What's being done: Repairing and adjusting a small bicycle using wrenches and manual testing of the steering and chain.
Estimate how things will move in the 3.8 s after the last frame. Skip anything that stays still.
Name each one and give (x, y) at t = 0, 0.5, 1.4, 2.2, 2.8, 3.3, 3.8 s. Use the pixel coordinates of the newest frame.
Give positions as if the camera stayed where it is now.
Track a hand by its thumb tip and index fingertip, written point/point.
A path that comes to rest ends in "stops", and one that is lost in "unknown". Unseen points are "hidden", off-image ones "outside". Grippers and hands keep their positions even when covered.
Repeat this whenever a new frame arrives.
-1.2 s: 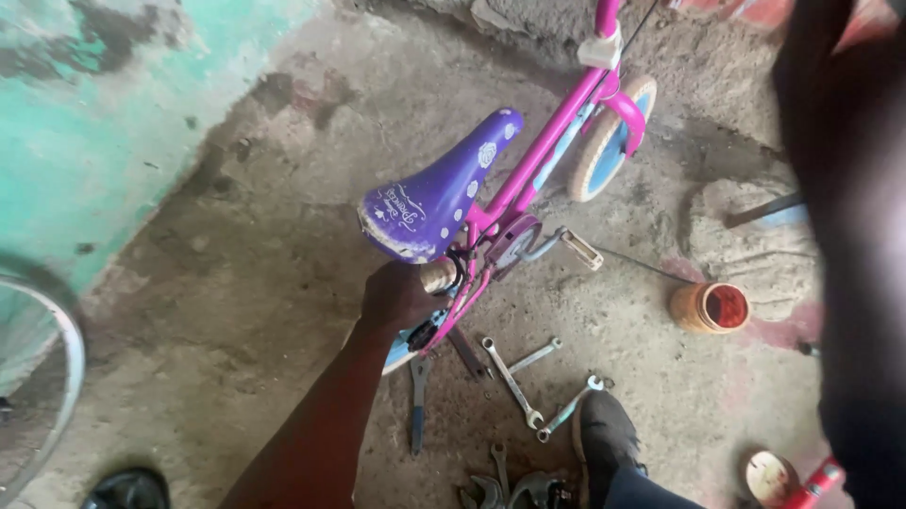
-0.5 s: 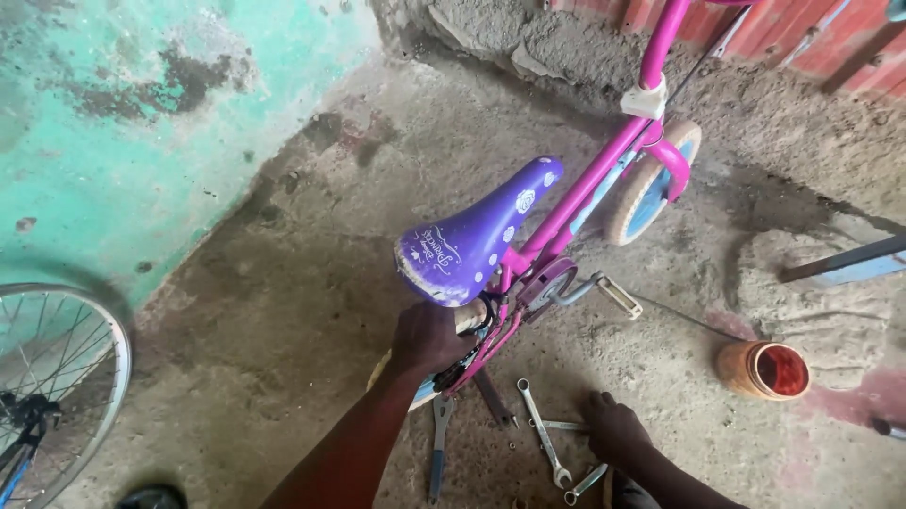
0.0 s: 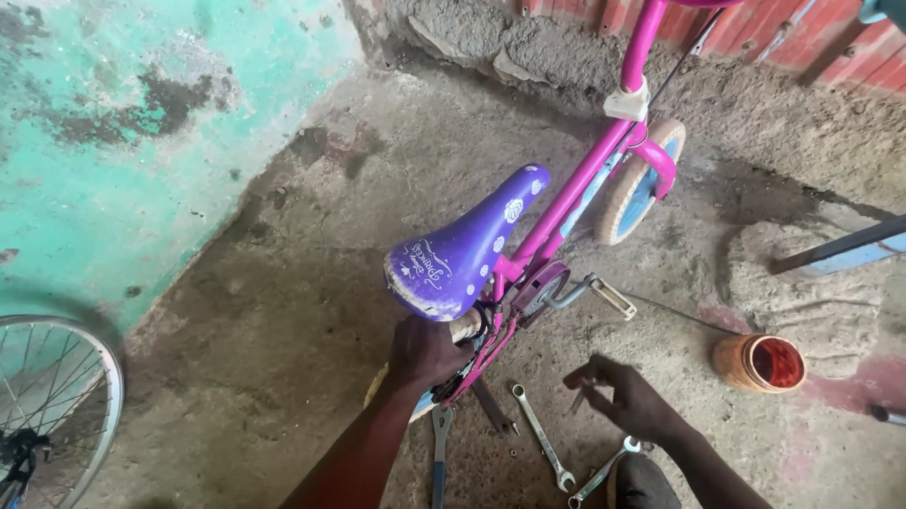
small silver wrench: (580, 396) (526, 334) (494, 312) (499, 326) (500, 308) hidden hidden
left hand: (464, 347)/(447, 320) (462, 347)/(469, 322) (473, 338)/(478, 323) (474, 344)/(466, 323) (478, 339)/(468, 332) (476, 339)/(476, 326) (482, 347)/(473, 328)
right hand: (584, 390)/(571, 384) (546, 355)/(534, 353) (505, 328)/(496, 307) (516, 332)/(517, 331) (511, 318)/(506, 315) (511, 297)/(504, 293) (507, 294)/(516, 304)

